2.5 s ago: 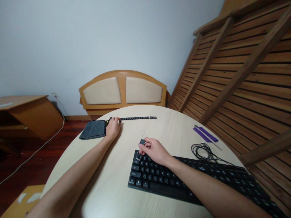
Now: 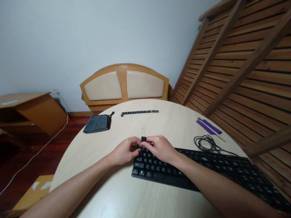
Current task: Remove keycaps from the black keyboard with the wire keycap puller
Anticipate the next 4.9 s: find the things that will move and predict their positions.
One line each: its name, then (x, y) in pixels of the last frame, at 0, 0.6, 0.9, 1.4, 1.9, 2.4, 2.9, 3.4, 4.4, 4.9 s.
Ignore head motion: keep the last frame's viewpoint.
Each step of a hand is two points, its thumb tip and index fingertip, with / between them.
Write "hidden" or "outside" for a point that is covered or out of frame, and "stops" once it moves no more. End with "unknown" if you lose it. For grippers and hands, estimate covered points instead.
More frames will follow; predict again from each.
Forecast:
wire keycap puller: (144, 139) (144, 139) (146, 137) (147, 134) (149, 132) (149, 132) (149, 133) stops
black keycap: hidden hidden (142, 149) (144, 145) (146, 144) (145, 145) (145, 146) (133, 118) (124, 115) (124, 114)
left hand: (140, 151)/(143, 148) (143, 150)/(144, 151) (143, 150)/(145, 151) (143, 146)/(143, 144) (143, 147)/(144, 143) (142, 146)/(146, 144) (142, 147)/(147, 145) (133, 122)/(135, 119) (126, 116)/(126, 115) (125, 116)/(125, 114)
right hand: (142, 143)/(147, 149) (143, 142)/(144, 148) (143, 140)/(145, 147) (145, 137)/(146, 143) (145, 136)/(146, 141) (144, 136)/(145, 142) (145, 135)/(146, 142) (145, 135)/(145, 142) (144, 137)/(145, 144) (144, 138)/(145, 145)

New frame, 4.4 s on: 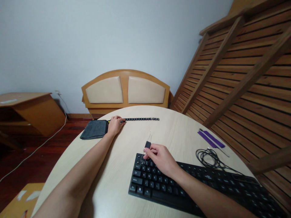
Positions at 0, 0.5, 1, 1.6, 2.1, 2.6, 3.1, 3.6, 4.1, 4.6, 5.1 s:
wire keycap puller: (148, 145) (148, 145) (148, 145) (148, 145) (148, 146) (150, 145) (149, 150) (148, 152) (147, 156) (147, 151) (150, 148)
left hand: (125, 123)/(125, 121) (125, 122)/(125, 120) (122, 122)/(122, 119) (121, 122)/(122, 120) (123, 122)/(123, 120) (137, 143)/(141, 139) (141, 161)/(146, 155) (142, 162)/(146, 158) (141, 162)/(146, 160) (142, 165)/(145, 163) (145, 163)/(146, 160)
right hand: (144, 148)/(145, 156) (143, 149)/(145, 156) (144, 149)/(145, 157) (144, 149)/(145, 156) (144, 149)/(145, 156) (147, 151)/(147, 150) (147, 153)/(146, 152) (146, 156)/(147, 159) (145, 160)/(149, 164) (146, 155)/(150, 162) (148, 151)/(149, 157)

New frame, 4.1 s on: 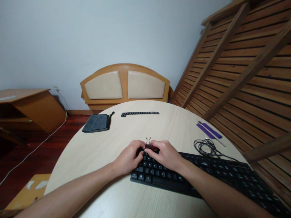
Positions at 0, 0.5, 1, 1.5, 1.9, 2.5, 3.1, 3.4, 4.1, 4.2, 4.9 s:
wire keycap puller: (148, 147) (148, 142) (151, 139) stops
black keycap: hidden (146, 153) (147, 150) (147, 149) (149, 151) (136, 123) (127, 115) stops
left hand: (142, 152)/(147, 150) (144, 155)/(146, 153) (146, 153)/(147, 150) (146, 152)/(147, 147) (146, 152)/(150, 149) (135, 125)/(136, 123) (128, 116)/(128, 115) (127, 116)/(127, 115) (127, 116)/(127, 115) (127, 116)/(127, 115) (131, 117)/(132, 114)
right hand: (146, 150)/(149, 154) (147, 145)/(151, 152) (148, 142)/(150, 148) (149, 141)/(149, 146) (149, 140)/(149, 146) (148, 141)/(148, 147) (148, 141)/(149, 148) (148, 141)/(149, 148) (148, 141)/(149, 149) (148, 142)/(149, 148) (149, 141)/(149, 141)

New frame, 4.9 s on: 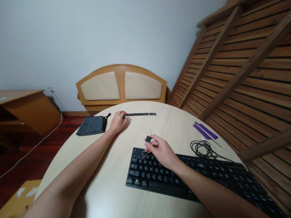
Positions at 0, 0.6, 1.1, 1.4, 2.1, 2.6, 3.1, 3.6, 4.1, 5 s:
wire keycap puller: (148, 139) (150, 141) (153, 148) (153, 146) (151, 146) (149, 148) (150, 147) (152, 143) (155, 139) (155, 138)
black keycap: hidden hidden hidden hidden hidden hidden (149, 156) (149, 154) (148, 151) (147, 148)
left hand: (128, 118)/(128, 115) (144, 150)/(148, 147) (146, 165)/(149, 152) (146, 165)/(149, 151) (146, 164)/(148, 153) (146, 164)/(147, 152) (146, 164)/(147, 153) (147, 159)/(147, 155) (147, 153)/(149, 149) (145, 150)/(149, 147)
right hand: (145, 143)/(145, 143) (147, 143)/(147, 142) (149, 152)/(147, 153) (149, 150)/(147, 150) (148, 149)/(147, 152) (147, 152)/(149, 157) (148, 151)/(151, 156) (149, 146)/(152, 153) (151, 142)/(150, 147) (150, 141)/(151, 147)

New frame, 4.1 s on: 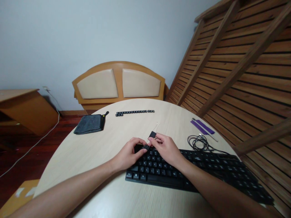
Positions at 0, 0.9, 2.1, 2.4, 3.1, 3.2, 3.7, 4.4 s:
wire keycap puller: (153, 135) (153, 134) (151, 137) (151, 137) (151, 139) (151, 138) (154, 140) (153, 141)
black keycap: (146, 147) (146, 144) (123, 114) stops
left hand: (146, 149)/(147, 145) (143, 146)/(147, 143) (124, 115)/(125, 113) (124, 115)/(125, 113) (131, 117)/(132, 115) (134, 120)/(135, 117) (149, 157)/(153, 148) (149, 157)/(152, 149)
right hand: (149, 138)/(149, 143) (149, 137)/(149, 143) (147, 140)/(149, 146) (146, 140)/(149, 146) (147, 141)/(150, 147) (148, 142)/(151, 147) (151, 144)/(152, 146) (151, 145)/(152, 149)

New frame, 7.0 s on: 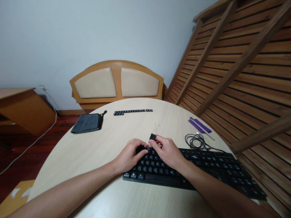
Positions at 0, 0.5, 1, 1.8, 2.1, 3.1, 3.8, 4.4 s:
black keycap: (149, 149) (149, 149) (149, 150) (150, 153) (141, 137) (126, 114) stops
left hand: (147, 151)/(148, 148) (147, 151)/(149, 147) (148, 153)/(152, 150) (148, 156)/(151, 153) (148, 157)/(152, 157) (127, 114)/(128, 113) (125, 114)/(126, 113) (125, 114)/(125, 112)

